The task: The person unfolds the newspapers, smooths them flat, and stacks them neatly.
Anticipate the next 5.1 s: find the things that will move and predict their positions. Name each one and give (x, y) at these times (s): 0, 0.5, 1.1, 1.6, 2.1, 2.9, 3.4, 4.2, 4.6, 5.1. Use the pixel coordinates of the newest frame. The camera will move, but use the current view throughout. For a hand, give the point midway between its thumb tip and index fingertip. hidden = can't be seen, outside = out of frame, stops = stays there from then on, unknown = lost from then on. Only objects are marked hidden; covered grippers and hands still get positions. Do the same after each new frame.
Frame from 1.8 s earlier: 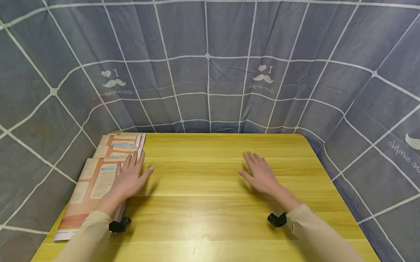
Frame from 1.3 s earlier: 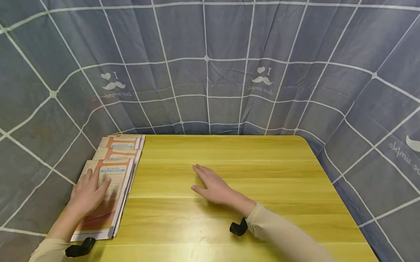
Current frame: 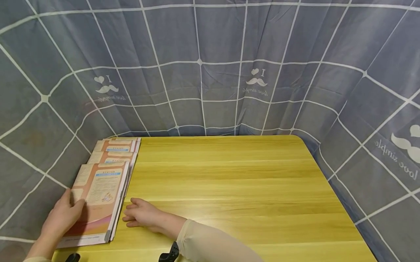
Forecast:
newspaper with orange printed page: (93, 198) (100, 197) (121, 194) (154, 180) (194, 168) (223, 165) (225, 168) (226, 171) stops
left hand: (69, 193) (72, 190) (95, 193) (130, 176) (170, 168) (199, 162) (202, 166) (203, 170) stops
right hand: (124, 206) (120, 207) (140, 200) (173, 179) (213, 167) (242, 165) (244, 169) (243, 174) stops

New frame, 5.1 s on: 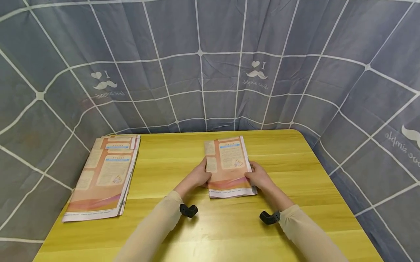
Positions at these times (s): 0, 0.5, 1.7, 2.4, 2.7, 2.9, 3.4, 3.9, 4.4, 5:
newspaper with orange printed page: (228, 166) (229, 166) (228, 165) (226, 165) (226, 164) (224, 164) (216, 165) (208, 166) (206, 168) (211, 168)
left hand: (206, 165) (211, 171) (214, 181) (214, 181) (213, 178) (210, 168) (199, 142) (182, 142) (167, 150) (166, 161)
right hand: (244, 168) (249, 167) (248, 172) (238, 180) (235, 178) (232, 177) (213, 171) (187, 178) (227, 162) (254, 159)

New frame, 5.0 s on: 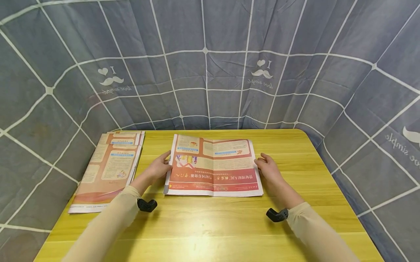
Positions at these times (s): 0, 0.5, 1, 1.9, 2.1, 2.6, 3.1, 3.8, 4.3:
newspaper with orange printed page: (213, 165) (219, 168) (223, 172) stops
left hand: (169, 158) (175, 162) (179, 164) (183, 170) (183, 172) (179, 173) (179, 176) (182, 173) (179, 158)
right hand: (257, 157) (259, 160) (264, 162) (259, 166) (256, 171) (256, 172) unknown

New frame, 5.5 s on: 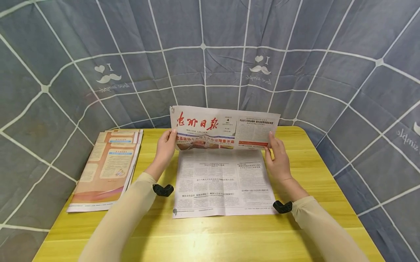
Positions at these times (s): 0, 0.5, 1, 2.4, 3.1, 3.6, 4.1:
newspaper with orange printed page: (222, 158) (221, 158) (220, 155) (226, 181) stops
left hand: (174, 131) (173, 127) (176, 139) (186, 151) (188, 156) (189, 156) (194, 157)
right hand: (267, 140) (259, 147) (258, 144) (259, 154) stops

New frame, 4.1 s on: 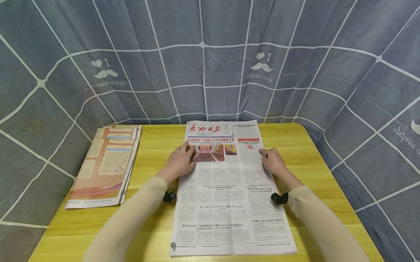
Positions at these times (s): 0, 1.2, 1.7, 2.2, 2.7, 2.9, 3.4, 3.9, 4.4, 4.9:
right hand: (259, 153) (262, 151) (268, 156) (262, 160) (257, 160) (257, 160) (256, 160) (255, 159) (256, 161) (264, 163)

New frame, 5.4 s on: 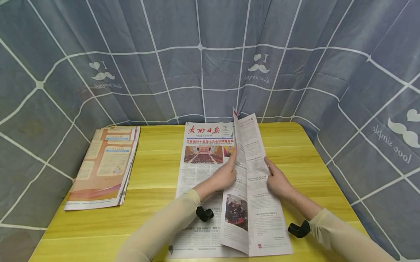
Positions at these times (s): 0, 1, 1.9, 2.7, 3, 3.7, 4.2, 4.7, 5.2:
left hand: (233, 156) (196, 147) (148, 153) (138, 163) (138, 162) (154, 169) unknown
right hand: (266, 166) (287, 163) (310, 161) (317, 163) (314, 165) (299, 166) (295, 169) stops

